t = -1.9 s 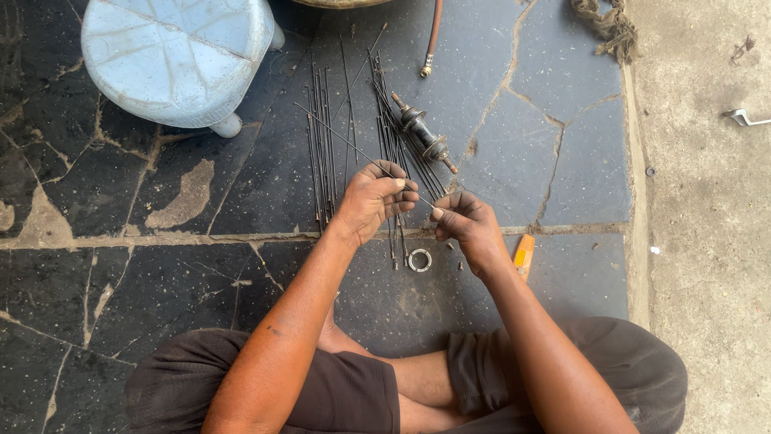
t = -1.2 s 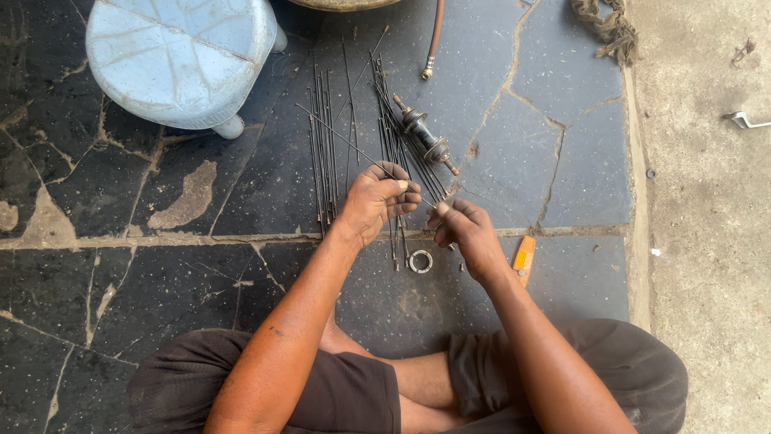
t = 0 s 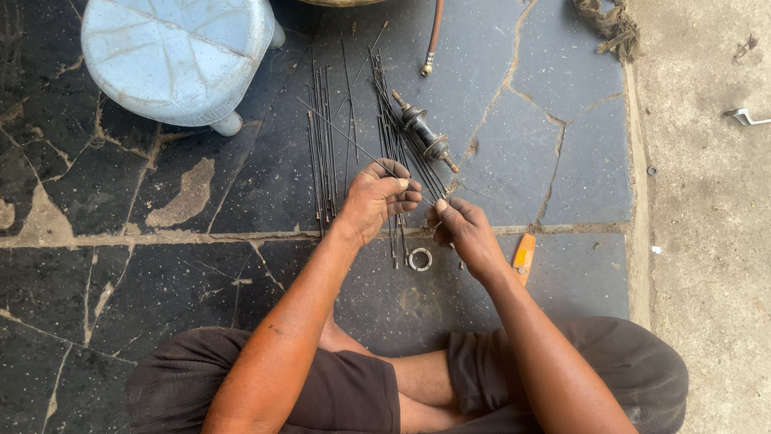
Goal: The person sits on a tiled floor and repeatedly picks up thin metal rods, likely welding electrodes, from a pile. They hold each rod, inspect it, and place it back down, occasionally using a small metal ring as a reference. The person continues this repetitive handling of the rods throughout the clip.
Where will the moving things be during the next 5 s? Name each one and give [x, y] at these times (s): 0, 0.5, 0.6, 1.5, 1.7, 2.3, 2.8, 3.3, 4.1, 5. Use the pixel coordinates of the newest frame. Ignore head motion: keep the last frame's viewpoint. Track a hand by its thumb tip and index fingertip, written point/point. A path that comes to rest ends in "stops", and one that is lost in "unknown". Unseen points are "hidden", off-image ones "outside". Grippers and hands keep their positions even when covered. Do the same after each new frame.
thin metal rod: [367, 153] [367, 155] [365, 153] [368, 155] [369, 154] [369, 156] [368, 155] [389, 171] [377, 153] [377, 153]
left hand: [403, 180]/[403, 173] [403, 181]/[404, 173] [402, 180]/[404, 173] [403, 182]/[405, 174] [405, 182]/[406, 176] [405, 183]/[406, 177] [404, 184]/[405, 176] [392, 191]/[393, 176] [351, 184]/[339, 184] [351, 186]/[341, 183]
right hand: [440, 203]/[430, 216] [433, 209]/[437, 211] [433, 210]/[433, 212] [435, 206]/[433, 216] [428, 210]/[434, 211] [426, 215]/[435, 211] [432, 209]/[434, 213] [433, 205]/[437, 214] [427, 214]/[433, 222] [425, 215]/[432, 221]

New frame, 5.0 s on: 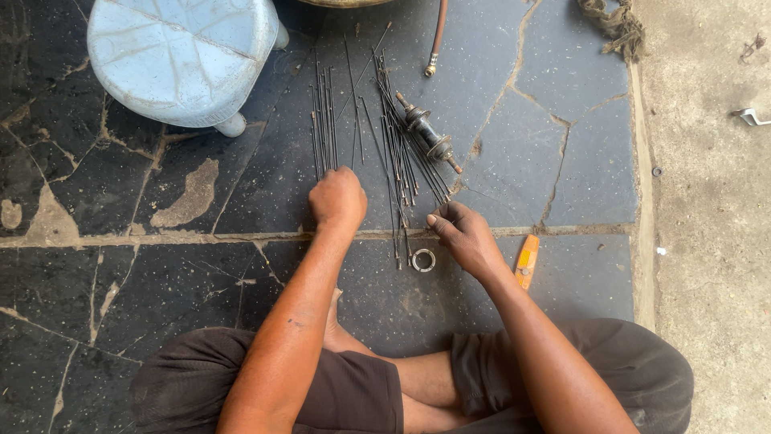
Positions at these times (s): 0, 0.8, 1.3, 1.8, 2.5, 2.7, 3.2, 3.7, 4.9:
thin metal rod: [354, 159] [375, 204] [386, 227] [355, 250] [383, 239] [391, 236] stops
thin metal rod: [354, 98] [355, 100] [357, 100] [365, 115] [367, 120] [367, 121] [364, 124] [342, 129] [333, 139]
left hand: [354, 187]/[344, 183] [380, 181]/[368, 149] [370, 186]/[377, 152] [371, 181]/[359, 176] [370, 174]/[366, 179] [367, 169]/[360, 166] [355, 184]/[347, 181] [363, 175]/[353, 171] [321, 244]/[327, 230]
right hand: [428, 216]/[435, 222] [429, 218]/[437, 224] [430, 217]/[435, 222] [428, 219]/[435, 225] [428, 219]/[435, 224] [428, 219]/[434, 225] [428, 220]/[434, 224] [443, 205]/[449, 205] [466, 234]/[467, 216]

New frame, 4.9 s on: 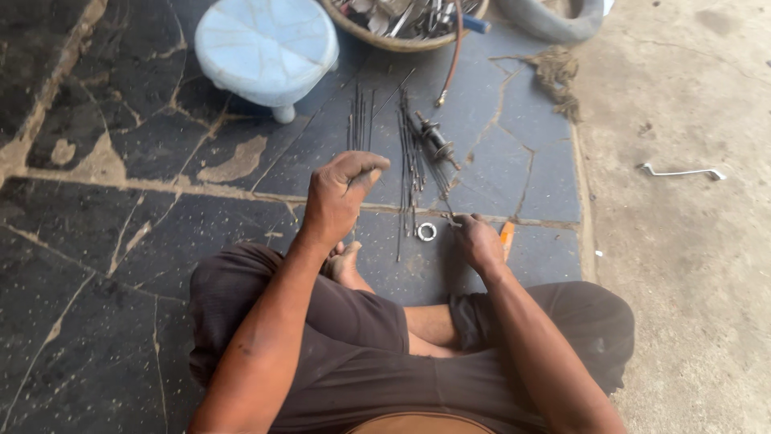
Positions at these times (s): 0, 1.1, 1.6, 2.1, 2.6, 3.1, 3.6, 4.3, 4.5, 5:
left hand: [378, 172]/[386, 160] [431, 234]/[431, 227] [424, 237]/[428, 229] [422, 238]/[426, 231] [421, 235]/[423, 231] stops
right hand: [455, 230]/[456, 218] [461, 241]/[456, 234] [446, 232]/[440, 228] [439, 236]/[433, 234] [435, 232]/[434, 236] [439, 227]/[434, 237] [434, 233]/[433, 240] [436, 227]/[430, 242] [432, 232]/[430, 241] [432, 235]/[431, 243]

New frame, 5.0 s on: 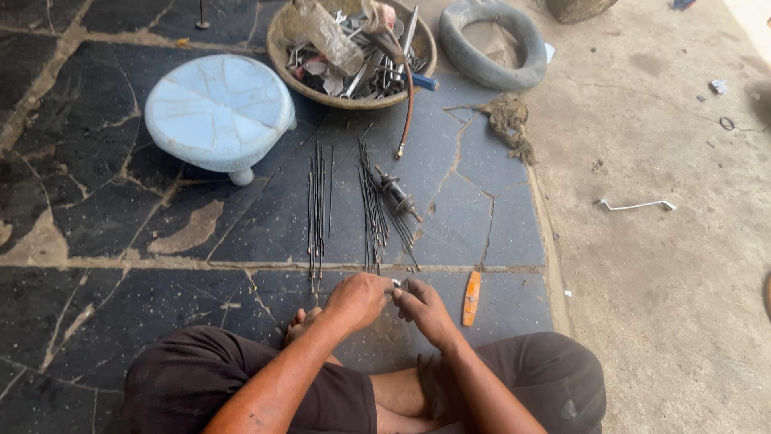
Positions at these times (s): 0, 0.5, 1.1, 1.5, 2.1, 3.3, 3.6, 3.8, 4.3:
left hand: [387, 297]/[389, 293] [351, 244]/[333, 212] [321, 269]/[319, 262] [328, 270]/[326, 264] [330, 264]/[322, 258] [315, 268]/[317, 269] [342, 253]/[343, 256] [350, 261]/[338, 260] [328, 246]/[333, 236]
right hand: [398, 291]/[399, 299] [419, 273]/[411, 273] [429, 301]/[438, 293] [426, 285]/[427, 276] [416, 278]/[415, 268] [418, 269]/[423, 268] stops

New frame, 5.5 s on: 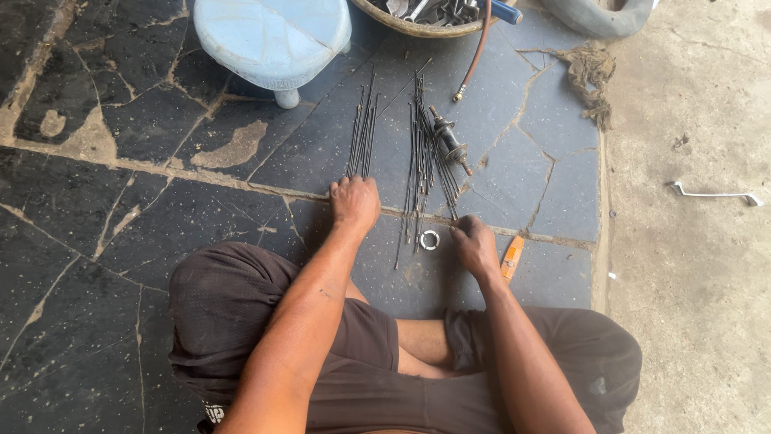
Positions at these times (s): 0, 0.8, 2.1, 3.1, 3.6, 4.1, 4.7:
left hand: [368, 194]/[364, 191] [364, 196]/[355, 199] [445, 216]/[443, 211] [439, 213]/[437, 210] stops
right hand: [454, 229]/[457, 227] [452, 229]/[455, 226] [471, 226]/[464, 225] stops

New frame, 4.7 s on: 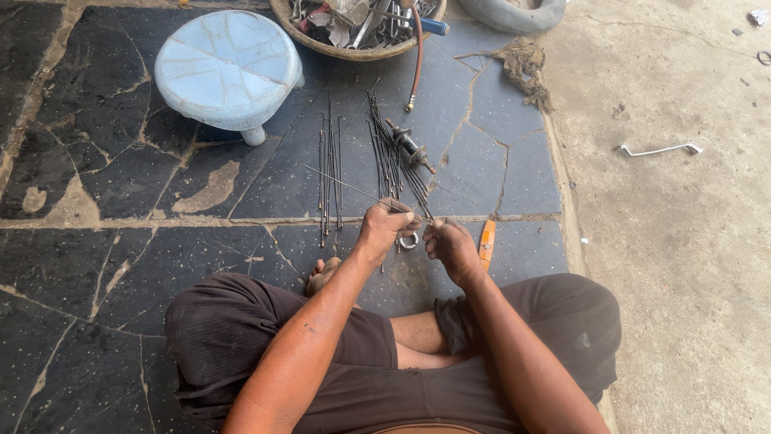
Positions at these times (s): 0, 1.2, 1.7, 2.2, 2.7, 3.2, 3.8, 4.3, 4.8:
thin metal rod: hidden hidden hidden hidden hidden [341, 163] [347, 165] [359, 241] [359, 178]
left hand: [410, 213]/[408, 210] [391, 223]/[393, 211] [343, 199]/[334, 177] [361, 214]/[362, 207] [401, 230]/[387, 219] [366, 222]/[349, 195] [366, 216]/[362, 193] [365, 216]/[361, 205] [356, 214]/[347, 201]
right hand: [442, 217]/[430, 229] [443, 216]/[435, 234] [438, 220]/[433, 234] [437, 220]/[432, 234] [438, 220]/[434, 233] [437, 221]/[433, 233] [440, 237]/[433, 228] [441, 238]/[431, 227] [437, 220]/[434, 224]

